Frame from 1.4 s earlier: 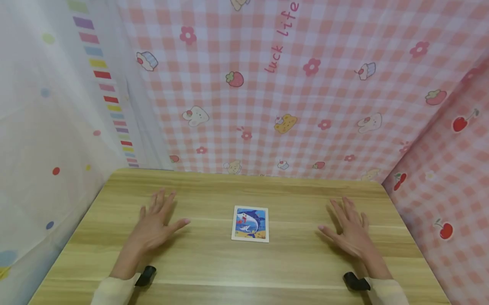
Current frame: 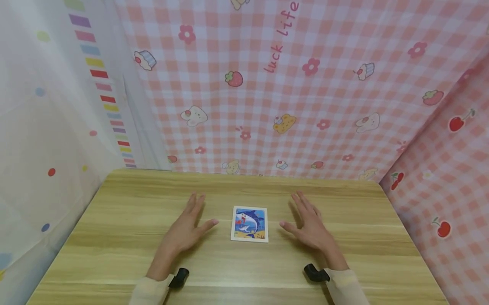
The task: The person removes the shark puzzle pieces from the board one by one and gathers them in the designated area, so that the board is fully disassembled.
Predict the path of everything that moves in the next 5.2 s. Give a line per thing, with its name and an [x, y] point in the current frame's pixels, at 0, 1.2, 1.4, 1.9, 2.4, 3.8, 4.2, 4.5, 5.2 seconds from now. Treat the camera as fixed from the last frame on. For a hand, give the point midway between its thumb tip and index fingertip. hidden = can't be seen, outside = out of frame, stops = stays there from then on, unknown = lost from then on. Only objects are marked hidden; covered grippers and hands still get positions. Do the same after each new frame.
left hand: [211, 204] [233, 207] [236, 210] [239, 212] stops
right hand: [284, 206] [248, 216] stops

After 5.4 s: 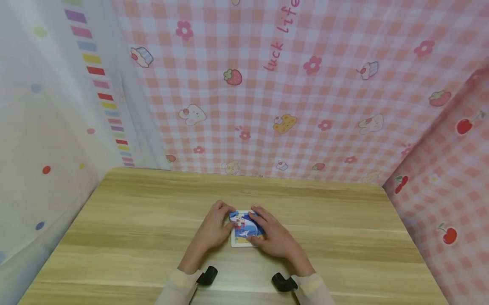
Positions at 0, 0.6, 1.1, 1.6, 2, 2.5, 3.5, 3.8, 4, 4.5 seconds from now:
blue and white shark snout puzzle piece: [235, 217] [211, 213] [193, 212] [180, 213] [177, 215] stops
left hand: [236, 214] [214, 211] [197, 209] [183, 211] [181, 212] [180, 211] [212, 210] [228, 211] [239, 214] [245, 216]

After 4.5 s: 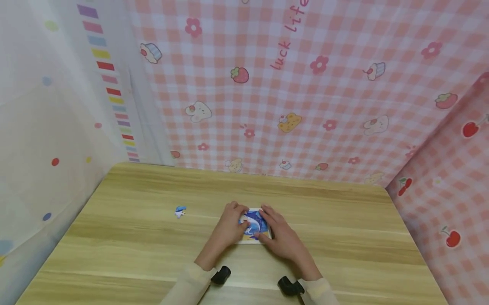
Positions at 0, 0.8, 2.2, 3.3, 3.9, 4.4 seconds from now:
dark blue shark fin puzzle piece: [252, 215] [253, 215] [246, 214] [217, 208] [204, 206] [196, 210]
left hand: [248, 213] [248, 213] [244, 211] [216, 207] [203, 204] [195, 207]

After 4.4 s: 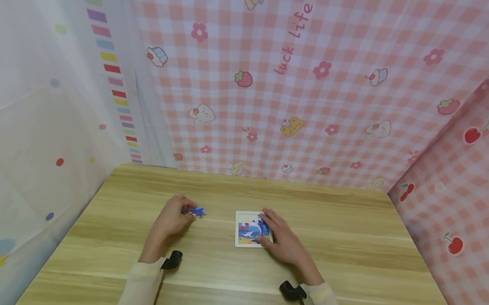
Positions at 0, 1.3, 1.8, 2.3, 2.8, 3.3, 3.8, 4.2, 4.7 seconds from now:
left hand: [197, 209] [196, 210] [207, 208] [220, 210] [237, 217] [255, 218] [258, 215] stops

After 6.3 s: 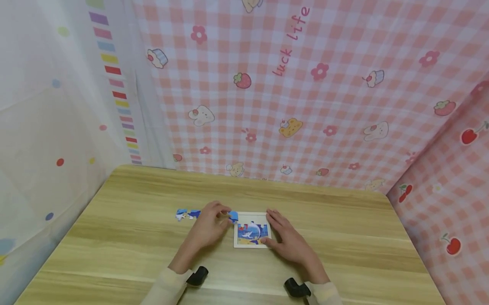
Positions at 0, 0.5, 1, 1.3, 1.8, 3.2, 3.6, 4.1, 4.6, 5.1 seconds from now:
light blue corner puzzle piece: [233, 216] [219, 212] [211, 214] stops
left hand: [231, 213] [218, 209] [210, 211] [208, 210] [207, 210] [234, 219] [240, 224] stops

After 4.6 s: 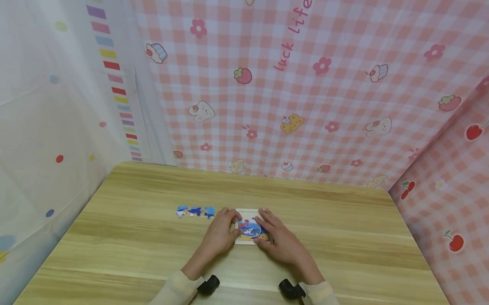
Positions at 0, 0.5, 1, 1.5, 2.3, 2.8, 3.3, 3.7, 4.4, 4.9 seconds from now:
pink and blue puzzle piece: [243, 225] [243, 224] [244, 224] [242, 224] [223, 222] [201, 220] [183, 221] [178, 223] stops
left hand: [241, 223] [241, 222] [241, 222] [241, 221] [220, 217] [198, 216] [182, 218] [178, 219] [178, 219] [196, 214]

